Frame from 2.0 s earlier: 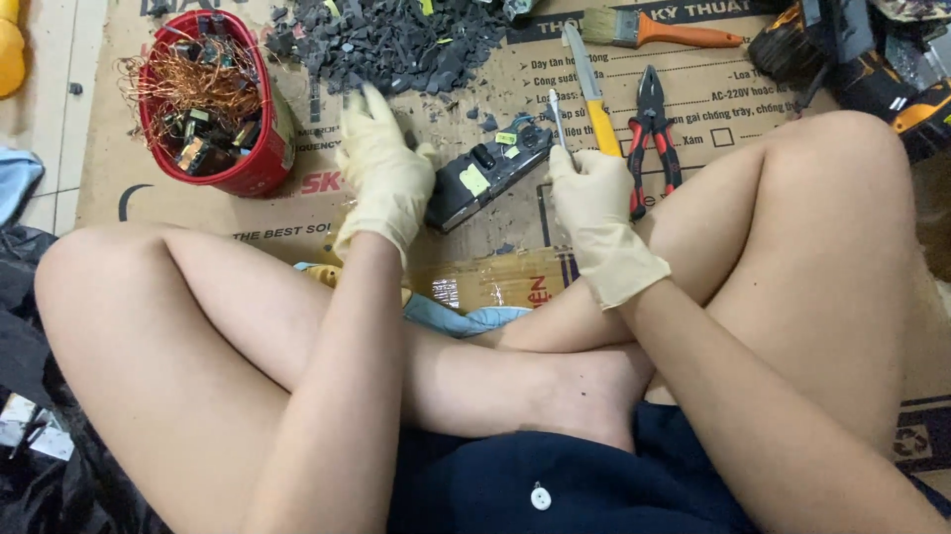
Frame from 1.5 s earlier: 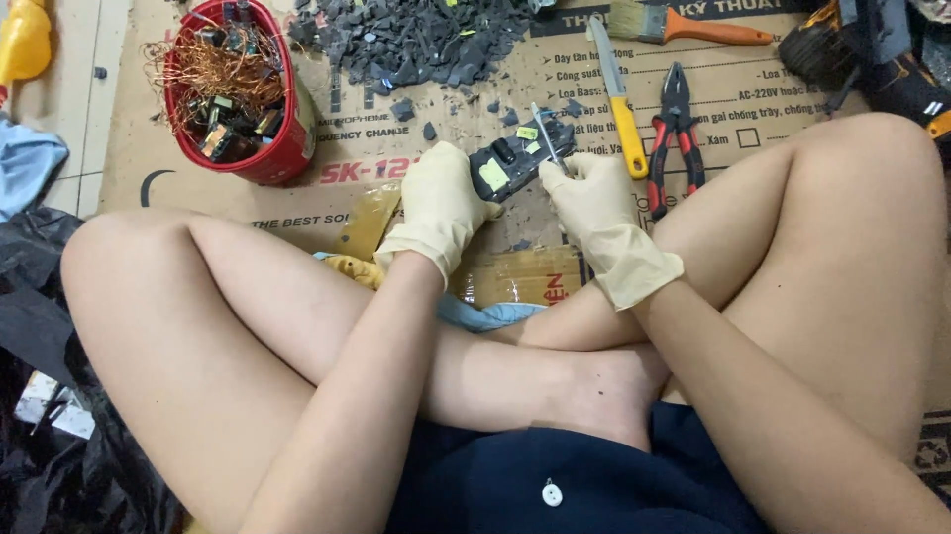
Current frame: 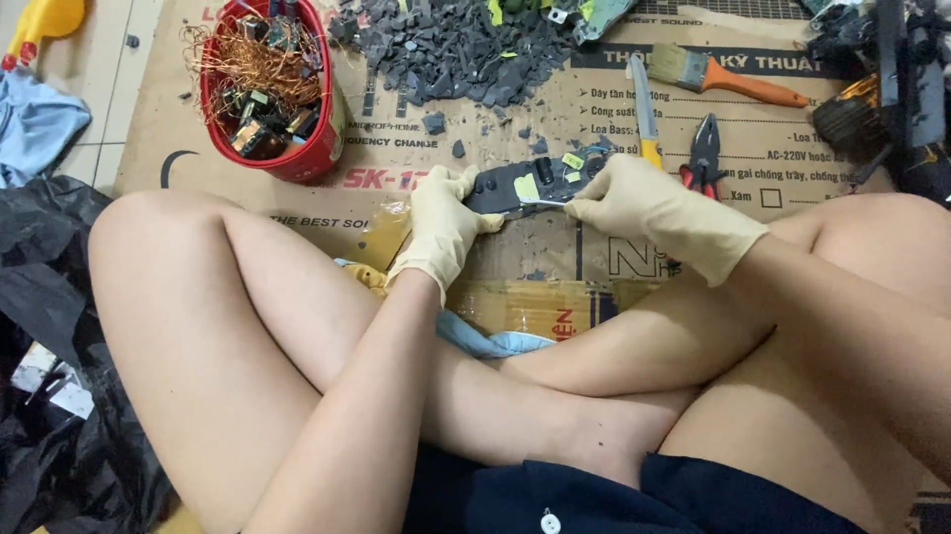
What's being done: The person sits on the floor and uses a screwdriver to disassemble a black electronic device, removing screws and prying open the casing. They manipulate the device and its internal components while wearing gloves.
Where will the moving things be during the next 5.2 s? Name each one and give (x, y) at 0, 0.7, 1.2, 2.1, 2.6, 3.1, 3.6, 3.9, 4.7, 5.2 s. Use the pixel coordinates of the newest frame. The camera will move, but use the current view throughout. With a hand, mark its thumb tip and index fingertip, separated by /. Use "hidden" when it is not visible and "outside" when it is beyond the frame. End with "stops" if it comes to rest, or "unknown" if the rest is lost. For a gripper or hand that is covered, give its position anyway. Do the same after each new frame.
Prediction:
black electronic device with yellow-green labels: (532, 184) (534, 184) (536, 183) (554, 188) (546, 202) (575, 189) (580, 171) (523, 105) (542, 278) (514, 245)
flathead screwdriver with amber handle: (574, 208) (570, 211) (571, 216) (579, 218) (584, 212) (639, 158) (655, 148) (664, 136) (631, 162) (598, 226)
left hand: (502, 227)/(475, 173) (500, 225)/(473, 174) (503, 229)/(477, 175) (527, 215)/(525, 194) (484, 145)/(480, 135) (558, 232)/(565, 162) (540, 200)/(550, 161) (482, 149)/(484, 99) (533, 259)/(574, 266) (493, 207)/(463, 230)
right hand: (582, 209)/(575, 206) (572, 206)/(567, 221) (566, 213)/(567, 229) (582, 226)/(574, 212) (590, 217)/(582, 207) (643, 162)/(635, 167) (661, 153)/(652, 158) (673, 144)/(661, 151) (633, 162)/(630, 184) (597, 235)/(593, 245)

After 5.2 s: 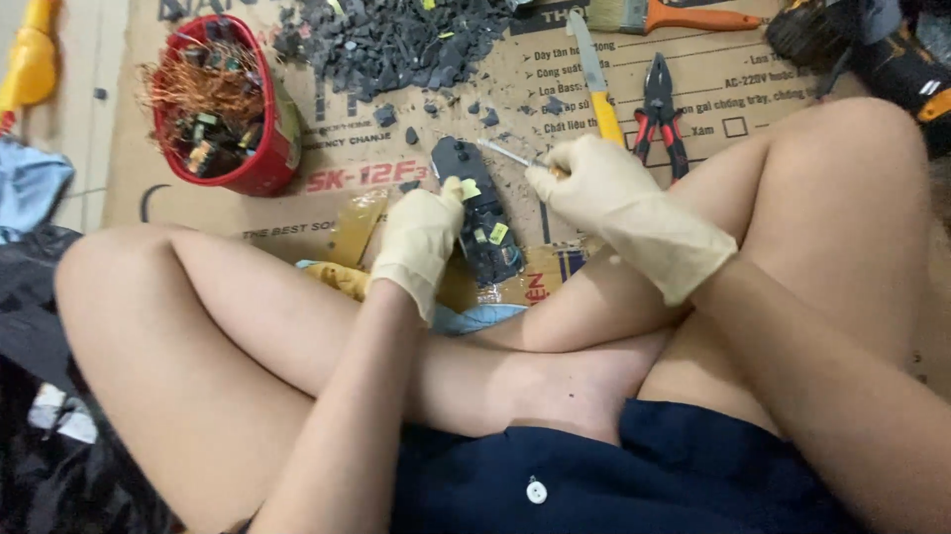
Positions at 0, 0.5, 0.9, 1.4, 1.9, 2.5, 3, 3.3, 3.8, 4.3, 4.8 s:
flathead screwdriver with amber handle: (541, 169) (526, 217) (514, 219) (516, 223) (504, 210) (516, 159) (496, 145) (496, 157) (502, 160) (513, 211) (520, 203)
left hand: (451, 175)/(430, 205) (485, 208)/(462, 222) (489, 212)/(469, 226) (494, 216)/(475, 230) (498, 220)/(480, 231) (490, 214)/(474, 224) (490, 202)/(481, 224) (495, 203)/(481, 229) (491, 194)/(478, 217) (489, 199)/(472, 218) (483, 203)/(473, 221)
right hand: (540, 178)/(542, 191) (523, 218)/(519, 238) (519, 223)/(516, 249) (512, 219)/(512, 244) (511, 187)/(518, 198) (486, 186)/(523, 195) (486, 169)/(516, 192) (489, 169)/(520, 189) (480, 161)/(511, 184) (505, 221)/(510, 228) (512, 215)/(516, 210)

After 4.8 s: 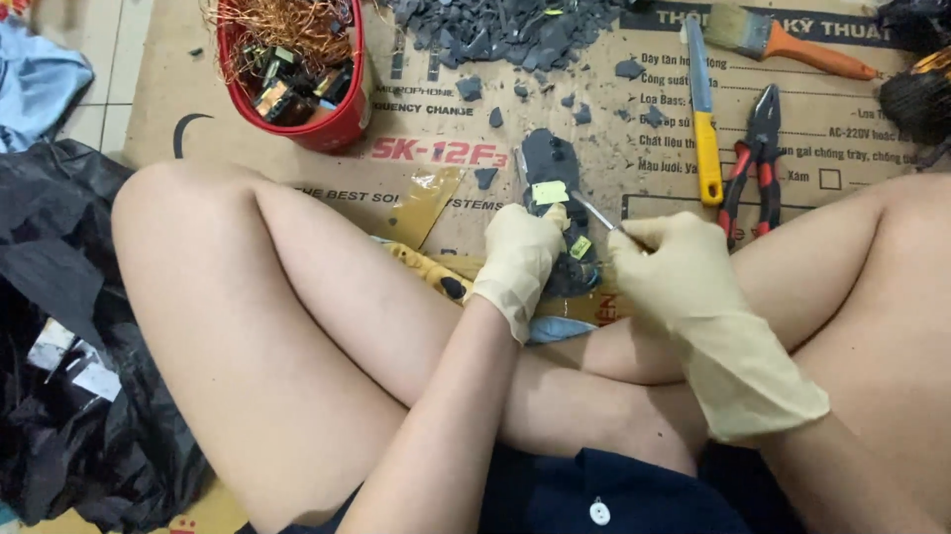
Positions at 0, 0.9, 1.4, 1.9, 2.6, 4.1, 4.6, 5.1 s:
black electronic device with yellow-green labels: (559, 212) (561, 219) (555, 219) (560, 211) (561, 207) (578, 232) (550, 225) (570, 211)
flathead screwdriver with amber handle: (617, 231) (635, 173) (575, 172) (597, 157) (596, 157) (611, 179) (637, 174) (768, 128)
left hand: (554, 215)/(533, 229) (561, 218)/(546, 235) (565, 219)/(545, 234) (567, 219)/(554, 226) (558, 201)/(545, 216) (570, 220)/(558, 240) (551, 216)/(531, 241) (568, 206)/(554, 222)
right hand: (609, 244)/(606, 237) (611, 187)/(621, 212) (564, 190)/(592, 213) (573, 173)/(592, 198) (560, 174)/(604, 200) (593, 198)/(628, 220) (609, 184)/(618, 204) (709, 146)/(703, 180)

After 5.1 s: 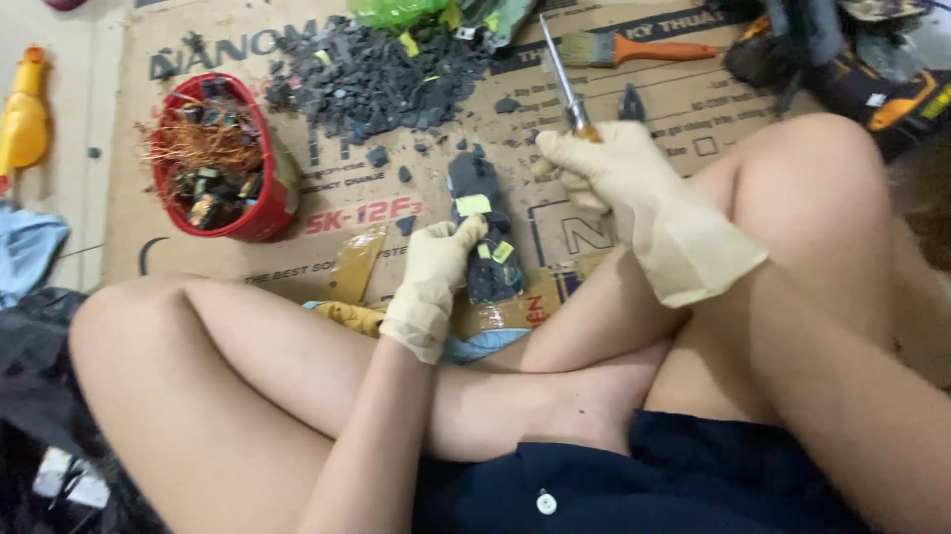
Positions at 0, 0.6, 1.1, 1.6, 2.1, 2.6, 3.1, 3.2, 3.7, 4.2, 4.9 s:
black electronic device with yellow-green labels: (484, 225) (514, 237) (493, 234) (491, 239) (493, 240) (492, 235) (502, 230) (501, 230) stops
flathead screwdriver with amber handle: (578, 113) (575, 167) (569, 169) (590, 155) (588, 171) (559, 201) (532, 229) (527, 229) (511, 222) (507, 214) (517, 207)
left hand: (480, 222)/(475, 239) (517, 237)/(508, 247) (483, 225)/(475, 245) (484, 235)/(476, 253) (504, 238)/(483, 253) (506, 235)/(486, 253) (514, 232)/(491, 245) (510, 235)/(491, 247) stops
right hand: (539, 139)/(547, 168) (534, 191)/(550, 204) (531, 190)/(555, 204) (607, 156)/(576, 197) (646, 164)/(587, 219) (555, 185)/(558, 216) (528, 236)/(538, 255) (523, 236)/(522, 250) (499, 228)/(515, 243) (504, 220)/(527, 232) (511, 223)/(530, 244)

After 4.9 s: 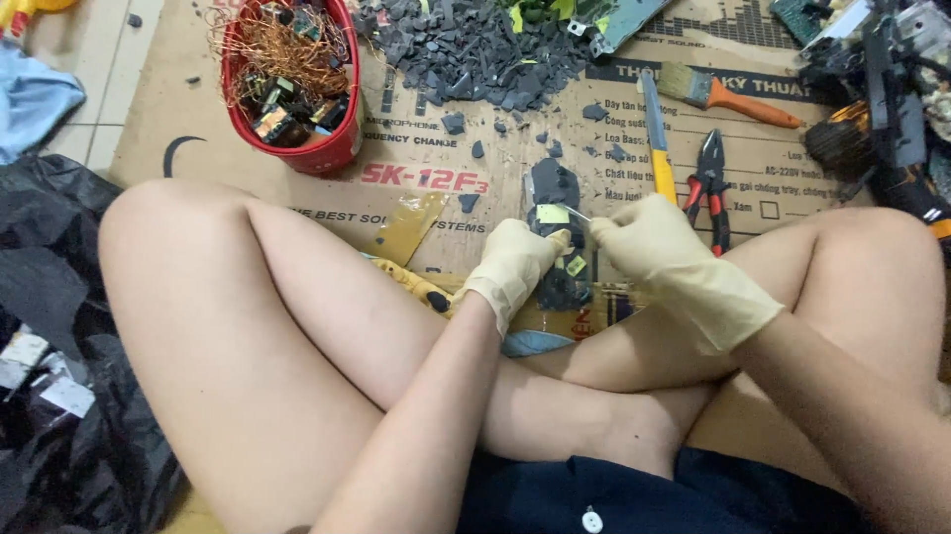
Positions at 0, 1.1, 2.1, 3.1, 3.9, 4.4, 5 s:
black electronic device with yellow-green labels: (559, 234) (581, 245) (570, 252) stops
flathead screwdriver with amber handle: (597, 223) (622, 231) (608, 243) stops
left hand: (566, 242)/(536, 248) (592, 224)/(535, 249) (559, 211)/(545, 201) (559, 197)/(551, 206) (525, 182)/(522, 194) (538, 181)/(526, 199) (538, 120)/(539, 139)
right hand: (588, 236)/(598, 263) (617, 235)/(613, 229) (609, 249)/(603, 232) (606, 251)/(602, 231) (606, 253)/(599, 234) stops

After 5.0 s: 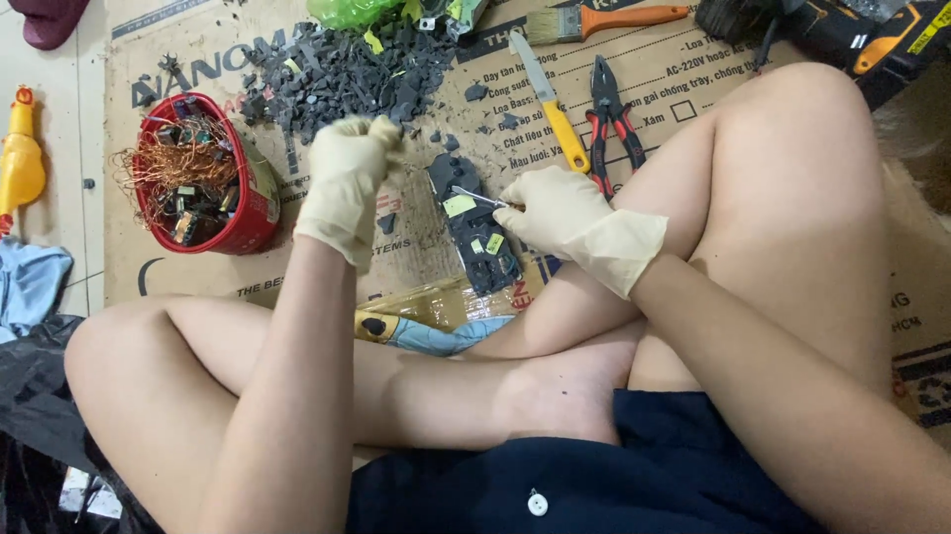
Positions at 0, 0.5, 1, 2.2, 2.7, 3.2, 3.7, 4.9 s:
flathead screwdriver with amber handle: (507, 206) (505, 205) (503, 205) (504, 205) (504, 206) (503, 207) (504, 207) (531, 177)
left hand: (389, 121)/(402, 137) (413, 194)/(390, 203) (437, 194)/(425, 189) (457, 203)/(441, 237) (477, 215)/(456, 246) (476, 219)/(453, 246) (478, 220)/(455, 248) (506, 222)/(471, 246)
right hand: (501, 216)/(503, 201) (502, 215)/(502, 200) (501, 217)/(500, 201) (502, 216)/(503, 201) (500, 217)/(501, 201) (500, 217)/(501, 202) (501, 220)/(504, 203) (524, 175)/(528, 188)

